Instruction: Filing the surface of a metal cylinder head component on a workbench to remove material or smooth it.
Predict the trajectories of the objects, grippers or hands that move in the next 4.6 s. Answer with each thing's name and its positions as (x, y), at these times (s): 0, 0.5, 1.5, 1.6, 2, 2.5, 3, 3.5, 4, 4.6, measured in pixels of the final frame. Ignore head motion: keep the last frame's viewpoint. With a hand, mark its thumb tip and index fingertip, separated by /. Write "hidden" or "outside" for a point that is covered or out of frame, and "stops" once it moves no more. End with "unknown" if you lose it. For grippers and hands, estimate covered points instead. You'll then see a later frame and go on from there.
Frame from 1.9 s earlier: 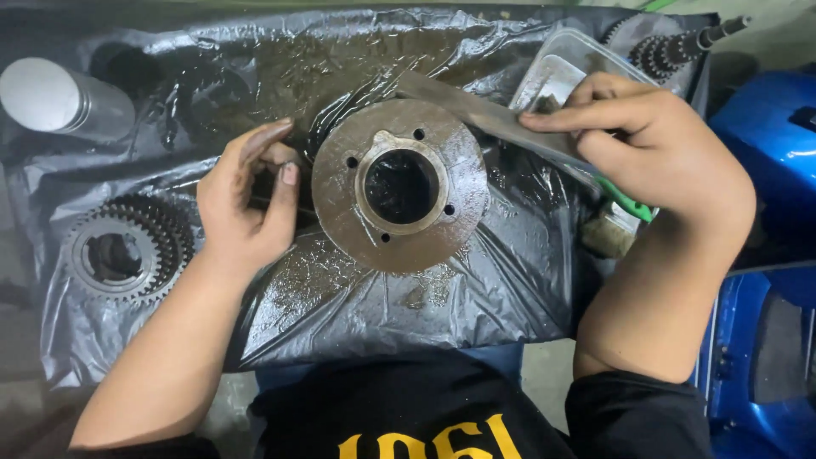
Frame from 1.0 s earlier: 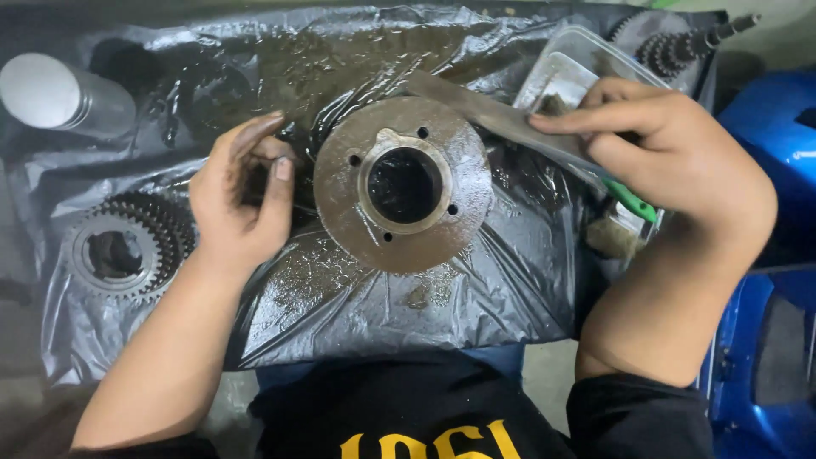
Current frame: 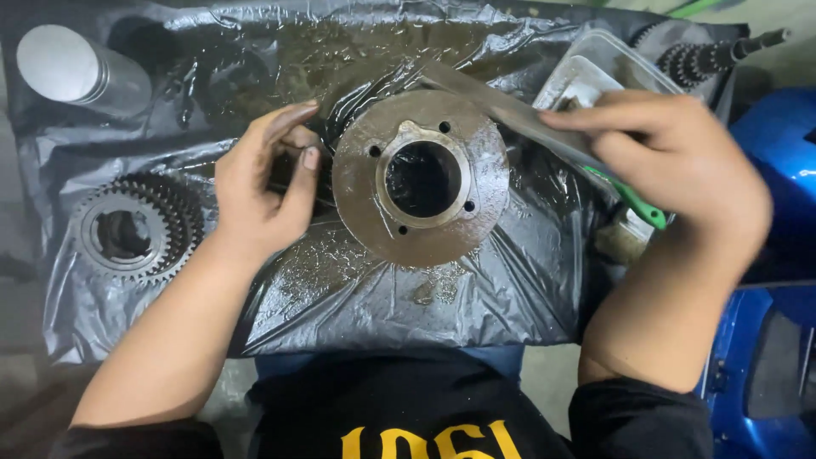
flat metal file: (525, 120) (528, 121) (526, 65) (507, 63) (494, 93) (483, 95) (469, 87) (494, 99) (477, 91) (484, 91)
right hand: (594, 132)/(549, 122) (591, 128)/(546, 120) (568, 96)/(532, 70) (557, 100)/(526, 82) (548, 122)/(523, 95) (533, 129)/(513, 93) (514, 139)/(498, 93) (541, 148)/(520, 100) (525, 139)/(512, 99) (538, 132)/(515, 91)

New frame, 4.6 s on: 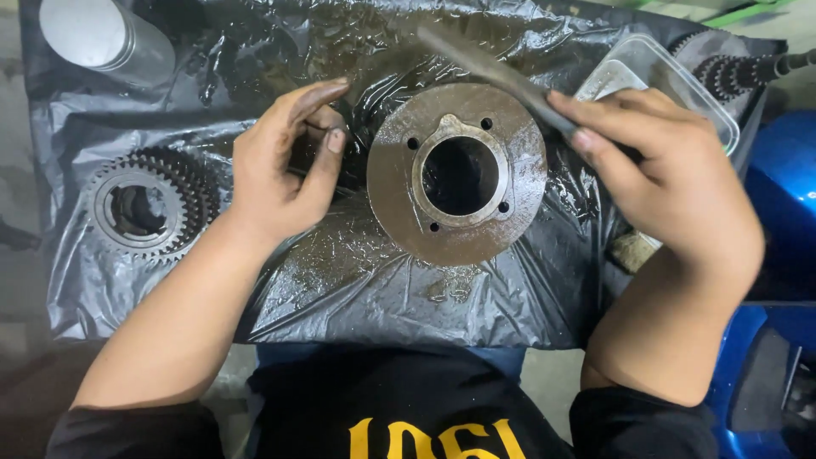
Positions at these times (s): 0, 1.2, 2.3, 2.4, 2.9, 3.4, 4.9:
flat metal file: (525, 92) (534, 97) (551, 141) (554, 134) (556, 142) stops
left hand: (337, 132)/(341, 89) (336, 137)/(340, 95) (336, 137)/(340, 96) (329, 128)/(330, 86) (326, 121)/(325, 82) (329, 124)/(330, 82) (337, 121)/(339, 83)
right hand: (577, 139)/(558, 94) (590, 139)/(569, 99) (549, 223)/(562, 170) (557, 221)/(566, 168) (548, 228)/(554, 194) (550, 225)/(564, 169) (586, 218)/(561, 154)

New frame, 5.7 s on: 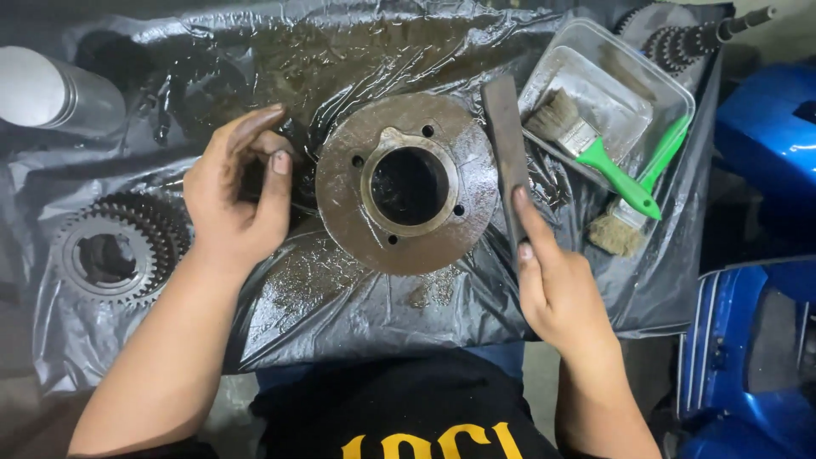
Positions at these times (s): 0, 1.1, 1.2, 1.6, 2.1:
flat metal file: (514, 181) (536, 199) (529, 209) (527, 196) (581, 203)
left hand: (281, 153)/(276, 114) (316, 232)/(285, 144) (317, 229)/(287, 144) (312, 211)/(287, 143) (310, 199)/(286, 138)
right hand: (526, 252)/(520, 196) (552, 245)/(529, 199) (551, 247)/(521, 207) (560, 207)/(521, 171) (623, 210)/(576, 213)

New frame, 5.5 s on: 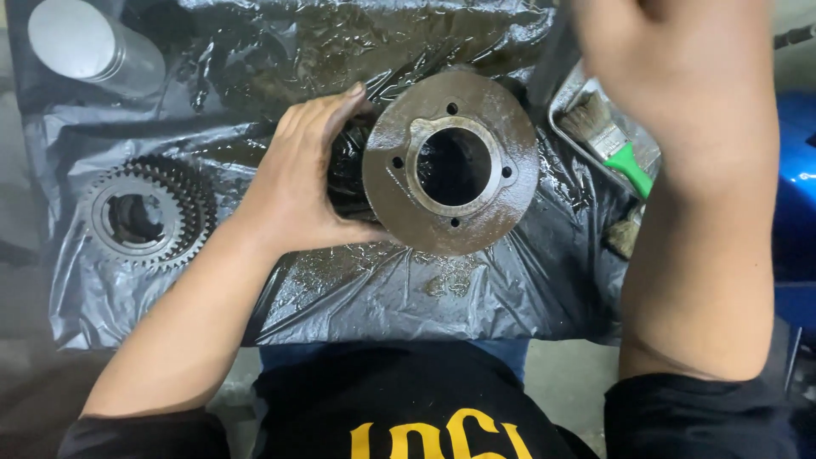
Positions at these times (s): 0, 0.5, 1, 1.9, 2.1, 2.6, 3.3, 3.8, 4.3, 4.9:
flat metal file: hidden hidden (565, 54) (605, 100) (571, 118) (594, 109) (625, 114) (589, 108) (612, 103) (645, 108)
left hand: (397, 243)/(363, 88) (389, 242)/(343, 75) (386, 242)/(344, 76) (401, 268)/(367, 86) (407, 257)/(369, 88) (404, 250)/(369, 90) (395, 261)/(367, 95) (397, 263)/(370, 99) (397, 262)/(373, 104) (398, 263)/(371, 109)

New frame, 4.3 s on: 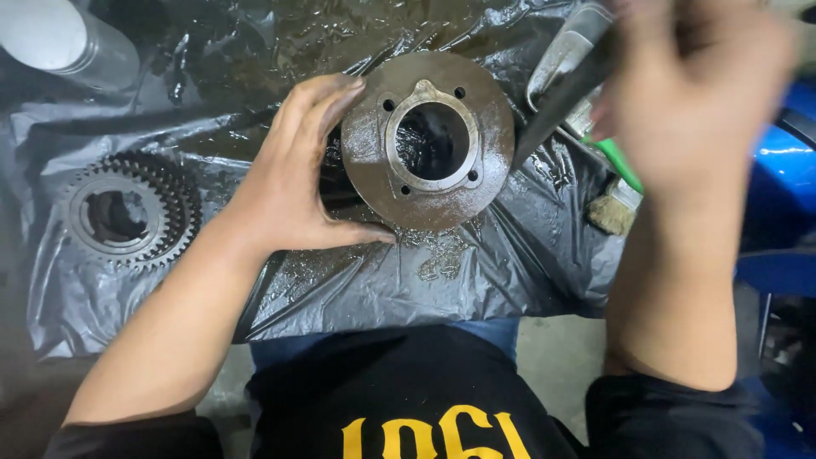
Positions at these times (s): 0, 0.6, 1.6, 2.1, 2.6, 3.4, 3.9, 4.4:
flat metal file: (587, 74) (617, 75) (576, 81) (586, 84) (534, 96) (648, 35) (571, 118) (584, 144)
round metal engine cylinder: (430, 140) (431, 139) (431, 141) (433, 141) (430, 138) (431, 139) (426, 129) (423, 116)
left hand: (389, 243)/(359, 85) (391, 244)/(358, 88) (391, 227)/(357, 88) (390, 226)/(357, 85) (389, 226)/(354, 86) (388, 221)/(331, 85) (365, 202)/(307, 58) (359, 208)/(318, 39)
right hand: outside/(616, 53) outside/(662, 46) (601, 9)/(594, 67) (599, 22)/(591, 69) (517, 41)/(539, 93) (809, 57)/(730, 84) (589, 167)/(578, 131) (571, 165)/(573, 138)

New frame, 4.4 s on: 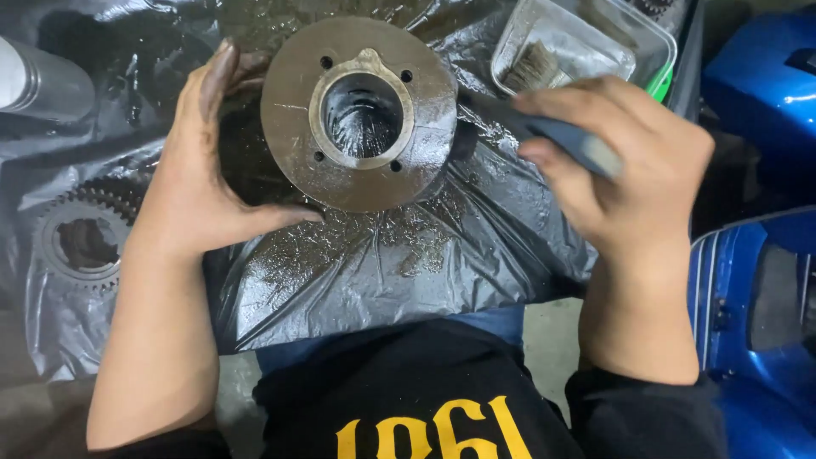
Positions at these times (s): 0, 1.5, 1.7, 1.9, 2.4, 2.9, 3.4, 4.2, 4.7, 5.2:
flat metal file: (525, 125) (490, 162) (488, 181) (490, 196) (486, 201) (474, 162) (475, 164) (475, 213) (471, 170) (488, 171)
left hand: (315, 216)/(224, 50) (330, 213)/(235, 57) (332, 211)/(238, 59) (335, 214)/(240, 62) (339, 218)/(246, 59) (337, 214)/(252, 62) (335, 218)/(240, 66) (339, 227)/(247, 72) stops
right hand: (512, 150)/(516, 119) (465, 226)/(487, 173) (464, 242)/(492, 190) (472, 248)/(493, 190) (478, 255)/(495, 203) (473, 262)/(494, 217) (448, 259)/(474, 217) (445, 294)/(467, 252) (440, 264)/(458, 227) (452, 250)/(469, 221)

